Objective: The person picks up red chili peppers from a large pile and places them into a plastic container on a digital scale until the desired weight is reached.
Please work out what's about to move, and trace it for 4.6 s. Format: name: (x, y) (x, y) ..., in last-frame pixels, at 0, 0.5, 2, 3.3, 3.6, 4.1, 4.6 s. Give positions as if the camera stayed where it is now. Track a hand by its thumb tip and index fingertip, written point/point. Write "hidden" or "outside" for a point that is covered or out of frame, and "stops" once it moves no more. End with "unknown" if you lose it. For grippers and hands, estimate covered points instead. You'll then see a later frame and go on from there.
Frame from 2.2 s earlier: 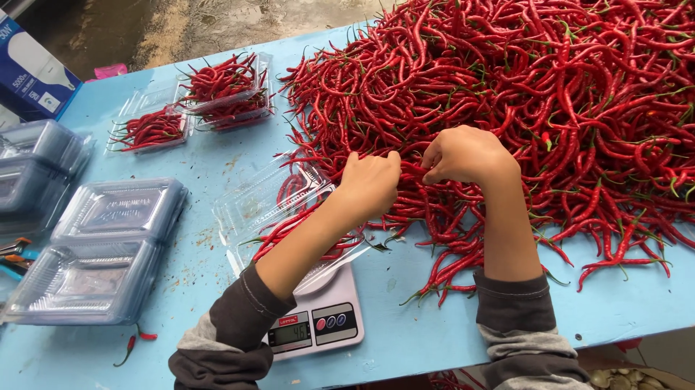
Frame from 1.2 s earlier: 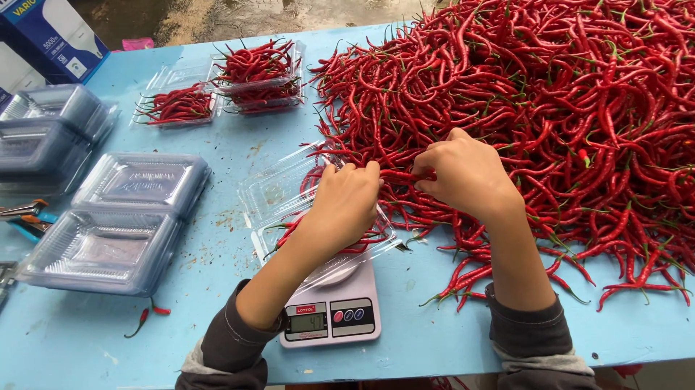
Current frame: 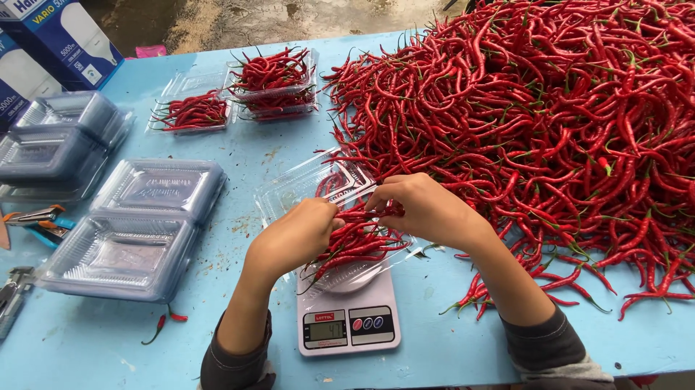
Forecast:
left hand: (336, 223)/(321, 239) (321, 219)/(309, 235) (336, 221)/(336, 219) (329, 225)/(330, 220) (331, 225)/(332, 221) (338, 232)/(335, 228) (345, 246)/(339, 239)
right hand: (381, 222)/(373, 210) (380, 216)/(371, 202) (368, 202)/(372, 199) (363, 241)/(362, 236) (361, 235)/(357, 230) (368, 243)/(369, 234) (367, 234)/(372, 226)

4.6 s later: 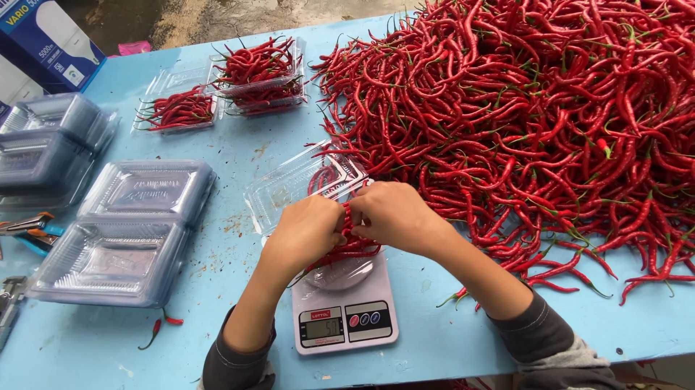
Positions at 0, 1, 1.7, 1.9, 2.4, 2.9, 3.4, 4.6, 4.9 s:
red chili pepper: hidden (439, 175) (457, 173) (453, 175) (442, 178) (443, 166) (410, 184) (347, 243) (346, 263)
left hand: (337, 243)/(331, 235) (416, 202)/(413, 193) (448, 184)/(449, 183) (437, 183)/(439, 182) (432, 189)/(435, 186) (426, 191)/(430, 189) (395, 190)/(401, 185) (340, 265)/(334, 247) (325, 264)/(331, 245)
right hand: (359, 229)/(363, 221) (456, 183)/(460, 177) (466, 172)/(468, 175) (470, 175)/(469, 171) (452, 183)/(454, 168) (462, 170)/(464, 151) (441, 186)/(428, 173) (358, 248)/(359, 243) (363, 249)/(370, 247)

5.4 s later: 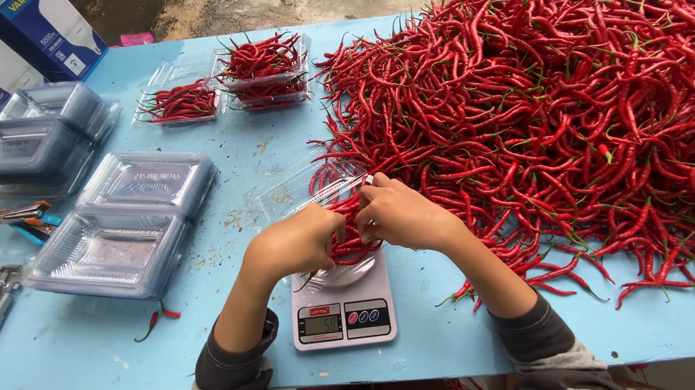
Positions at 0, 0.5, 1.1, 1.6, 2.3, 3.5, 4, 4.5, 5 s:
red chili pepper: hidden hidden hidden hidden (418, 159) (397, 155) (416, 161) (434, 153) (399, 189)
left hand: (329, 271)/(335, 247) (324, 270)/(333, 249) (331, 275)/(337, 254) (343, 264)/(340, 248) (383, 201)/(382, 194) (383, 168)/(382, 167) (400, 173)/(402, 170) (422, 175)/(423, 168) (378, 210)/(379, 208)
right hand: (364, 240)/(366, 237) (374, 252)/(371, 247) (379, 250)/(374, 249) (383, 224)/(384, 220) (441, 171)/(441, 169) (409, 171)/(409, 165) (433, 165)/(433, 161) (449, 151)/(456, 145) (419, 183)/(420, 181)

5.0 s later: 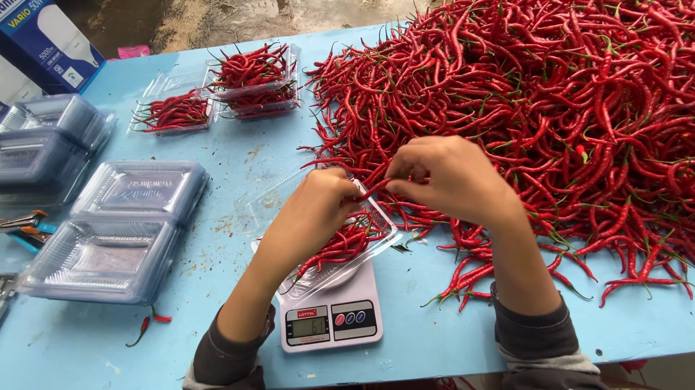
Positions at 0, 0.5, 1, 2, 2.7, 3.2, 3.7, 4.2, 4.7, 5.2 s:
red chili pepper: (374, 188) (337, 224) (347, 225) (350, 226) (337, 232) (345, 220) hidden hidden hidden hidden
red chili pepper: hidden hidden hidden hidden hidden hidden hidden (387, 166) (379, 171) (379, 187)
left hand: (356, 210)/(358, 207) (321, 259)/(309, 248) (330, 259)/(317, 250) (343, 263)/(340, 245) (326, 259)/(323, 258) (339, 237)/(334, 231) (364, 227)/(362, 218) (378, 223)/(372, 216) (364, 191)/(374, 174) (364, 187)/(368, 186)
right hand: (392, 182)/(393, 180) (349, 228)/(357, 220) (366, 223)/(367, 218) (358, 228)/(360, 225) (349, 235)/(348, 232) (360, 227)/(356, 218) (426, 173)/(424, 167) (412, 182)/(404, 176) (389, 173)/(393, 161) (391, 194)/(388, 183)

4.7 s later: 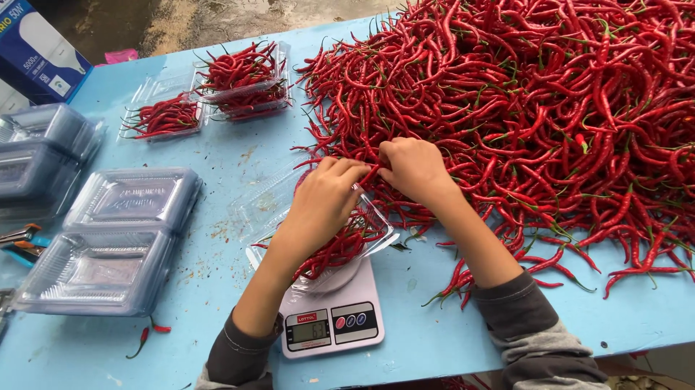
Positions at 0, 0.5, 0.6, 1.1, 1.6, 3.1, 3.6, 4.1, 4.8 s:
red chili pepper: (374, 170) (373, 188) (368, 191) (334, 216) (321, 229) hidden hidden hidden hidden
red chili pepper: hidden hidden hidden hidden hidden (397, 120) (402, 117) (414, 120) (407, 130)
left hand: (358, 192)/(368, 175) (358, 189)/(361, 187) (355, 192)/(353, 192) (310, 230)/(314, 221) (306, 239)/(302, 228) (349, 236)/(342, 219) (358, 276)/(363, 233) (347, 271)/(356, 235) (388, 127)/(404, 116)
right hand: (384, 171)/(387, 159) (385, 195)/(382, 183) (380, 196)/(374, 187) (353, 221)/(349, 210) (334, 233)/(339, 223) (397, 137)/(403, 122) (411, 133)/(415, 129) (433, 128)/(434, 121) (415, 136)/(418, 132)

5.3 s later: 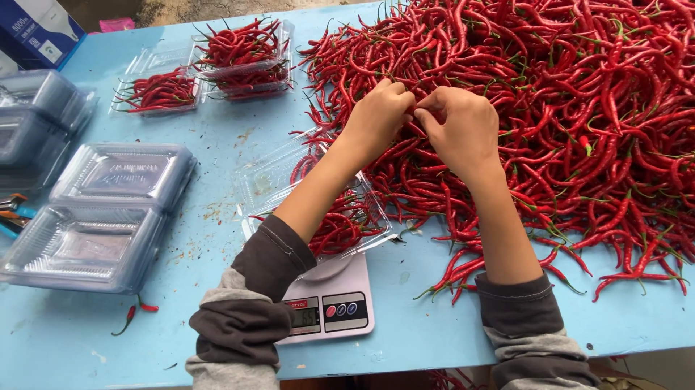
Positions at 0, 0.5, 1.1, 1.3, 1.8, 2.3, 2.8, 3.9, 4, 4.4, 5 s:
clear plastic clamshell container: (315, 207) (315, 207) (315, 207) (315, 207) (315, 207) (315, 207) (304, 209) (305, 218) stops
red chili pepper: (410, 116) (411, 107) (384, 133) (352, 163) (319, 206) (315, 209) (311, 209) hidden hidden hidden hidden
red chili pepper: hidden hidden hidden hidden hidden hidden hidden (322, 150) (324, 150) (341, 156) (322, 231)
left hand: (405, 117)/(405, 109) (389, 93)/(394, 97) (343, 142)/(343, 142) (310, 186)/(310, 184) (283, 236)/(287, 219) (291, 222)/(291, 210) (241, 185)/(221, 182) (240, 178)/(222, 161) (262, 166)/(255, 149) (323, 159)/(327, 149) (298, 251)/(316, 220)
right hand: (422, 117)/(424, 110) (422, 109)/(428, 107) (418, 141)/(419, 133) (387, 169)/(383, 163) (346, 223)/(347, 217) (335, 231)/(338, 221) (354, 178)/(358, 175) (351, 165)/(352, 150) (351, 166)/(352, 152) (356, 163)/(355, 157) (341, 226)/(331, 226)

